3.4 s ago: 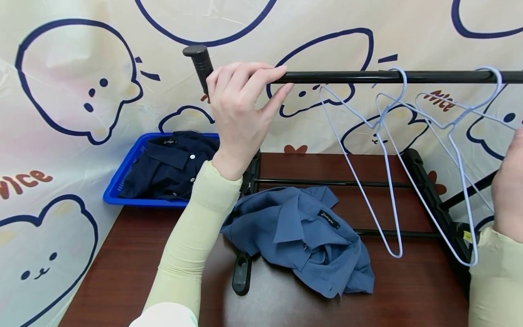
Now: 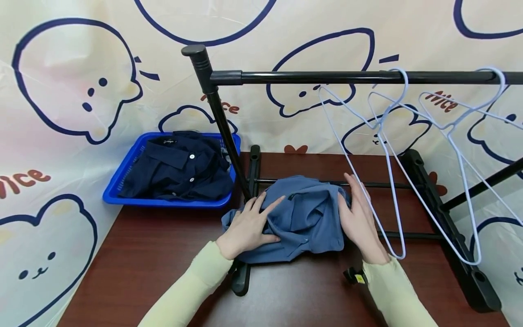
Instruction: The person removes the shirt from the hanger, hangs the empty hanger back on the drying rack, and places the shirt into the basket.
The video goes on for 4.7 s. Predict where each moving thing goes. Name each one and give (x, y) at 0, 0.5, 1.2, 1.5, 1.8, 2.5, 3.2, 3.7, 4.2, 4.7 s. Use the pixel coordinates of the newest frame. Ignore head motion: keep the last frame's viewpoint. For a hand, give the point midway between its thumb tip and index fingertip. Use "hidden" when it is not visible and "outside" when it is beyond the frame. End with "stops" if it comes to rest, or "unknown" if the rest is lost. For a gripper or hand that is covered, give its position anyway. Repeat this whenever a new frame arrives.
blue-gray collared shirt: (294, 220) (297, 220) (292, 218) (291, 221) (286, 219) (284, 216) (205, 202) (168, 154) (168, 153) (179, 170)
left hand: (278, 216) (274, 209) (282, 227) (273, 227) (269, 219) (263, 209) (183, 181) (139, 129) (138, 132) (157, 155)
right hand: (337, 184) (342, 203) (306, 197) (303, 198) (297, 203) (290, 199) (218, 191) (181, 140) (185, 136) (196, 155)

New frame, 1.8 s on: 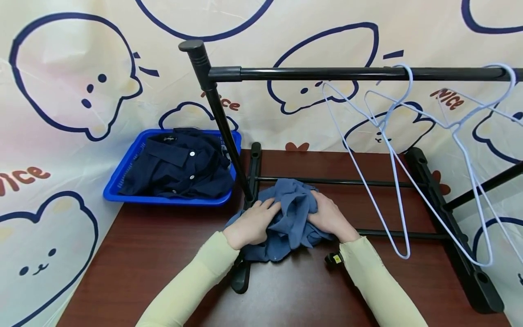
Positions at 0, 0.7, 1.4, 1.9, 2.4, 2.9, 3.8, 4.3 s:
blue-gray collared shirt: (286, 219) (284, 216) (205, 200) (167, 152) (167, 150) (179, 168) (178, 168) (182, 167)
left hand: (269, 218) (263, 207) (182, 179) (138, 127) (137, 130) (157, 152) (159, 160) (169, 165)
right hand: (298, 202) (290, 198) (217, 190) (180, 138) (185, 134) (196, 153) (185, 171) (190, 169)

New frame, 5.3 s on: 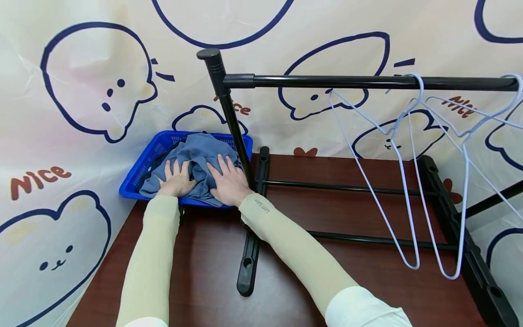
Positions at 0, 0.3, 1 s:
right hand: (203, 177) (202, 179) (203, 213)

